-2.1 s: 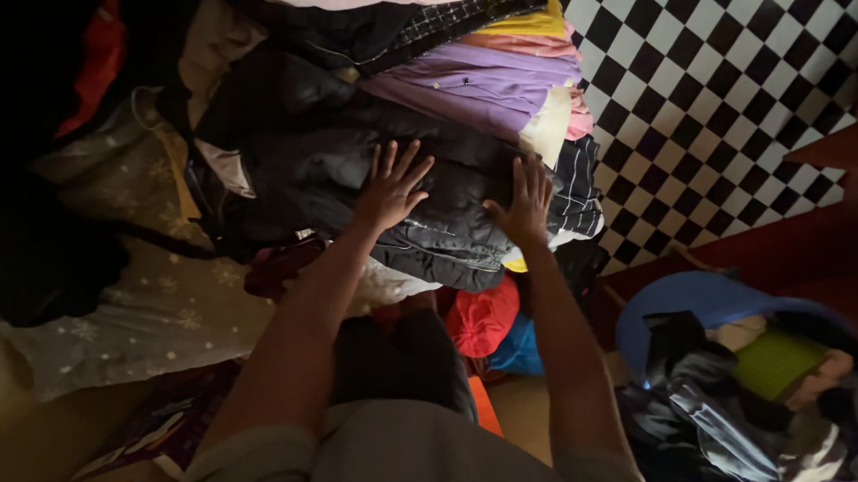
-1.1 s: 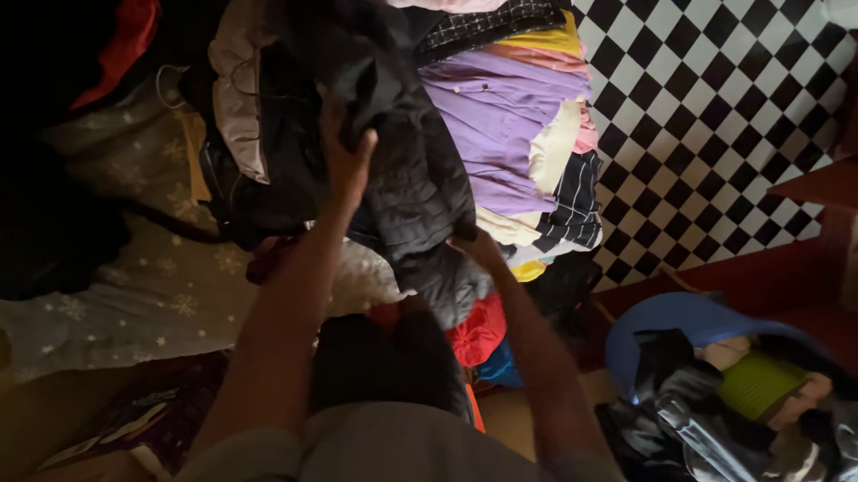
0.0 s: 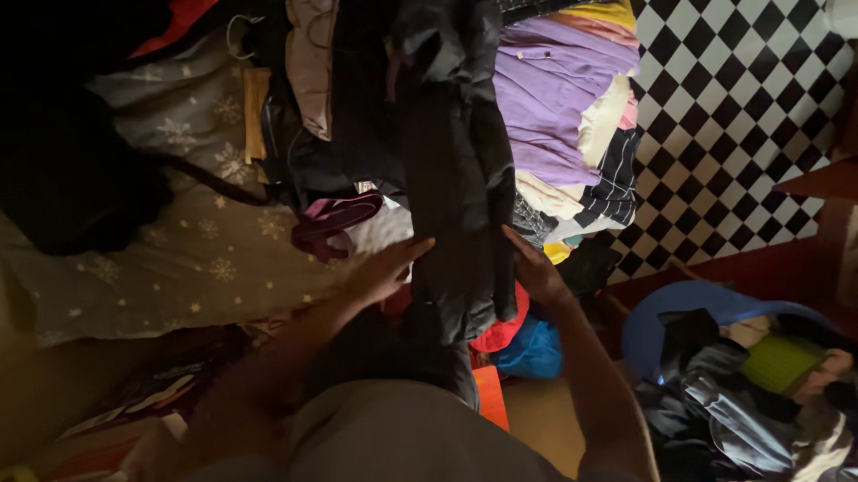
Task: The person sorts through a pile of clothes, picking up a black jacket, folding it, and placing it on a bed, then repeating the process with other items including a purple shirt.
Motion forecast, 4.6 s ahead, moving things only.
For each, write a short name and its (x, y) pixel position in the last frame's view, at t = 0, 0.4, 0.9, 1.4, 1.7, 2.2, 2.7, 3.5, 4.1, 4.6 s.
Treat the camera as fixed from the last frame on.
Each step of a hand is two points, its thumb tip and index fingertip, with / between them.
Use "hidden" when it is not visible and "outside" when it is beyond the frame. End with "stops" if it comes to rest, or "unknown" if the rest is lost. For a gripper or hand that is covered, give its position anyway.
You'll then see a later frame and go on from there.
black puffer jacket: (456, 167) (452, 149) (428, 92) (422, 86) (423, 87) (448, 102) (447, 110) (444, 65) (426, 45) (423, 54)
left hand: (408, 274)/(428, 241) (424, 225)/(429, 207) (411, 181)/(397, 166) (395, 169)/(372, 164) (397, 167)/(370, 153) (411, 171)/(394, 150) (393, 176)/(426, 168) (385, 53)/(373, 61) (376, 41)/(358, 17) (385, 61)/(366, 46)
right hand: (514, 262)/(509, 227) (497, 232)/(493, 204) (477, 180)/(486, 166) (463, 154)/(491, 138) (472, 149)/(495, 128) (487, 161)/(506, 154) (488, 153)/(495, 155) (487, 71)/(510, 65) (425, 46)/(440, 2) (422, 40)/(436, 1)

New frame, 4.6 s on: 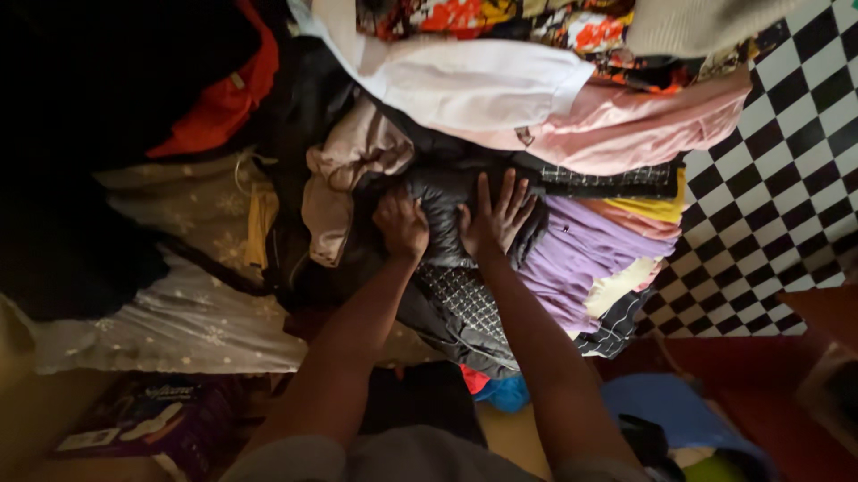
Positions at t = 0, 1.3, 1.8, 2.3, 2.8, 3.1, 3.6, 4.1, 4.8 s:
black puffer jacket: (459, 214) (485, 290) (492, 359) (294, 389) (106, 359) (11, 310) outside outside outside
left hand: (418, 203)/(401, 185) (469, 285)/(447, 256) (526, 440)/(526, 418) (304, 475)/(277, 469) (72, 388)/(96, 373) outside outside outside outside
right hand: (460, 203)/(484, 172) (507, 272)/(517, 248) (522, 390)/(535, 349) (359, 363)/(348, 355) (147, 346)/(143, 342) (86, 310)/(89, 307) outside/(14, 313) outside outside

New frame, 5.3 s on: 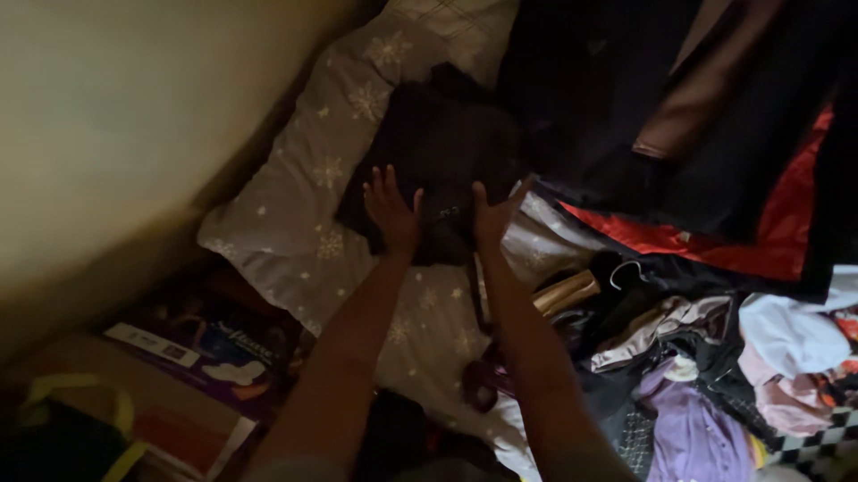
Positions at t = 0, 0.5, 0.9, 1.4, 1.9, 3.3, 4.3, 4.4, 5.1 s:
black puffer jacket: (442, 181) (435, 188) (437, 182) (444, 193) (411, 190) (445, 199) stops
purple shirt: (690, 428) (690, 428) (690, 428) (690, 428) (690, 428) (690, 428) (690, 428) (690, 428) outside
black checked garment: (634, 439) (634, 439) (634, 439) (634, 439) (634, 439) (634, 439) outside outside outside
left hand: (422, 190)/(388, 169) (436, 200)/(406, 163) (446, 202)/(418, 163) (462, 201)/(437, 163) (419, 181)/(393, 142) (462, 466)/(448, 425) (576, 479)/(567, 434) (589, 477)/(578, 429) (578, 481)/(568, 472)
right hand: (469, 185)/(521, 172) (448, 192)/(499, 178) (452, 198)/(501, 189) (467, 207)/(511, 205) (426, 271)/(456, 250) (579, 479)/(602, 471) outside outside (597, 468)/(600, 453)

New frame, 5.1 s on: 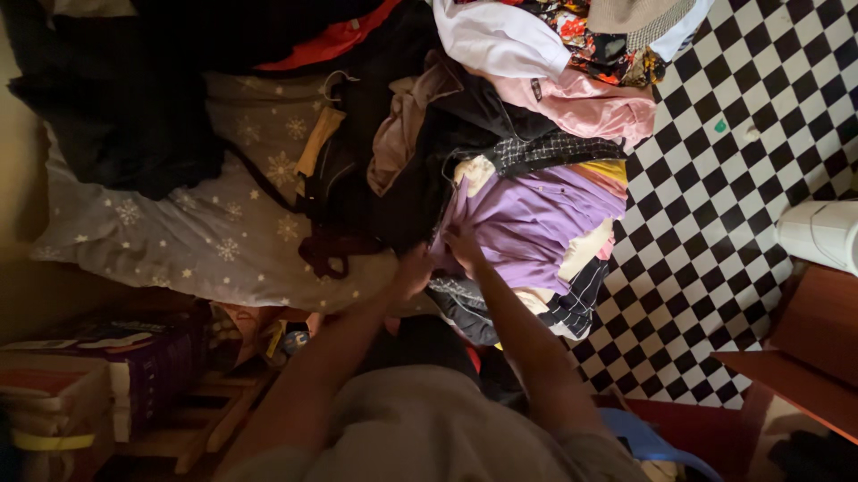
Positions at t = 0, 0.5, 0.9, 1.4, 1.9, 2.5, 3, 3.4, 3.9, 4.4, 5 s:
purple shirt: (526, 221) (527, 259) (522, 273) (477, 290) (333, 237) (346, 248) (324, 275) (276, 297) (258, 342) (388, 280) (398, 294)
cream garment: (583, 252) (584, 263) (590, 274) (464, 230) (327, 167) (248, 216) (230, 265) (188, 291) (202, 378) (376, 330) (358, 299)
black checked garment: (536, 153) (523, 179) (528, 189) (496, 204) (384, 201) (303, 206) (245, 273) (124, 324) (80, 421) (218, 269) (302, 263)
yellow garment with striped trim: (607, 170) (607, 170) (607, 170) (575, 202) (465, 210) (424, 201) (384, 247) (326, 254) (316, 281) (273, 288) (283, 282)
left hand: (434, 253)/(430, 253) (456, 325)/(454, 311) (444, 326)/(440, 318) (392, 324)/(387, 318) (300, 285)/(298, 276) (270, 292)/(269, 275) (245, 346)/(249, 326) (148, 329)/(148, 306) (149, 343)/(151, 318) (303, 226)/(298, 199) (353, 267)/(358, 252)
right hand: (444, 230)/(448, 219) (468, 269)/(473, 246) (482, 272)/(473, 278) (490, 265)/(482, 264) (484, 306)/(478, 296) (473, 237)/(480, 223) (316, 309)/(323, 282) (331, 312)/(338, 291) (341, 311)/(344, 291) (459, 308)/(466, 292) (402, 320)/(421, 297)

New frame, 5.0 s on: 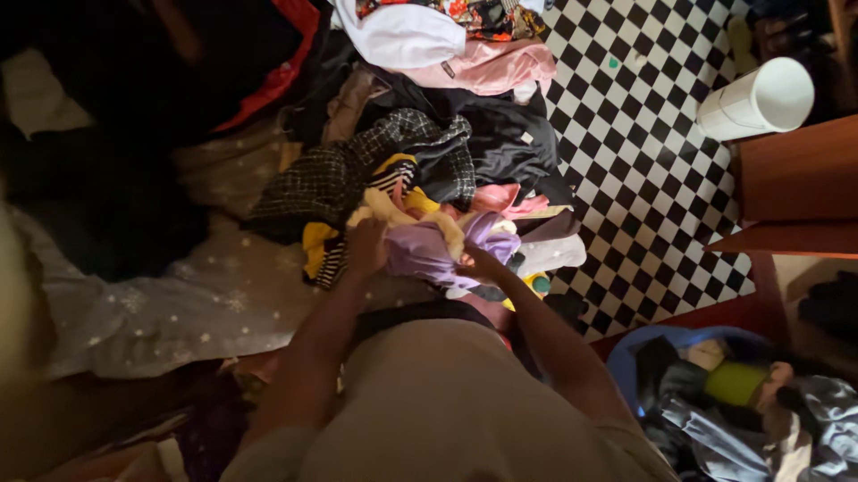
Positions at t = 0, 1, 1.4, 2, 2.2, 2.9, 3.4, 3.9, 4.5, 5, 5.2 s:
purple shirt: (436, 252) (456, 234) (430, 249) (417, 282) (436, 258) (433, 266) (442, 215) (439, 198) (428, 203) (429, 207) (429, 211)
cream garment: (409, 218) (478, 177) (361, 205) stops
left hand: (389, 241)/(387, 226) (390, 221)/(390, 215) (390, 232)/(381, 223) (325, 205)/(316, 193) (358, 164)/(351, 157) (364, 207)/(373, 205) (385, 234)/(379, 212) (380, 256)/(372, 246) (358, 264)/(354, 262) stops
right hand: (449, 270)/(457, 247) (533, 164)/(534, 150) (461, 218)/(467, 187) (505, 301)/(495, 285) (528, 240)/(524, 231) (525, 279)/(511, 275) (481, 257)/(478, 259) (427, 276)/(428, 274) (421, 260)/(426, 262) (447, 267)/(450, 264) (443, 263)/(442, 257)

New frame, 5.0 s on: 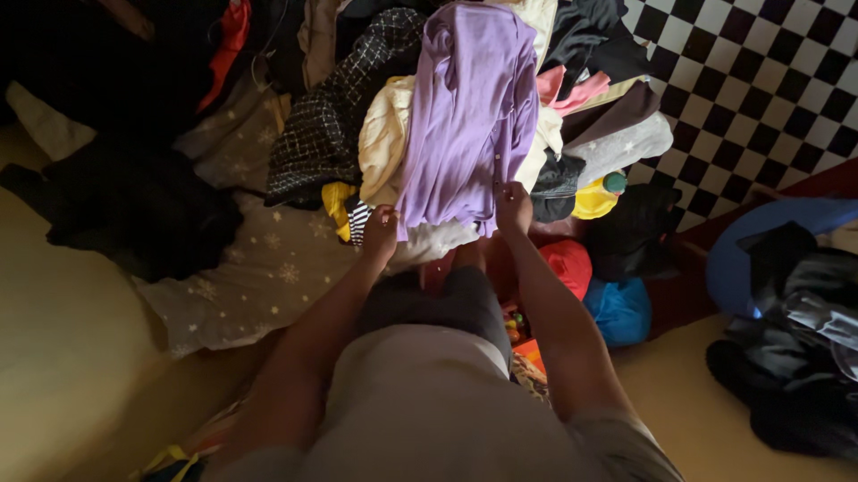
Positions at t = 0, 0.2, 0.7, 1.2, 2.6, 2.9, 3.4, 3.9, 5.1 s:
purple shirt: (466, 120) (467, 126) (468, 124) (475, 100) (474, 125) (469, 128) (454, 125) (449, 133) (449, 130)
left hand: (398, 213)/(397, 211) (394, 217)/(391, 211) (414, 183)/(401, 167) (419, 171)/(424, 173) (421, 197)/(415, 185) (425, 218)/(425, 218) stops
right hand: (502, 191)/(507, 186) (497, 186)/(494, 180) (498, 180)/(501, 189) (492, 180)/(490, 179) (482, 209)/(482, 206) (461, 217)/(464, 215) (434, 222)/(437, 223) stops

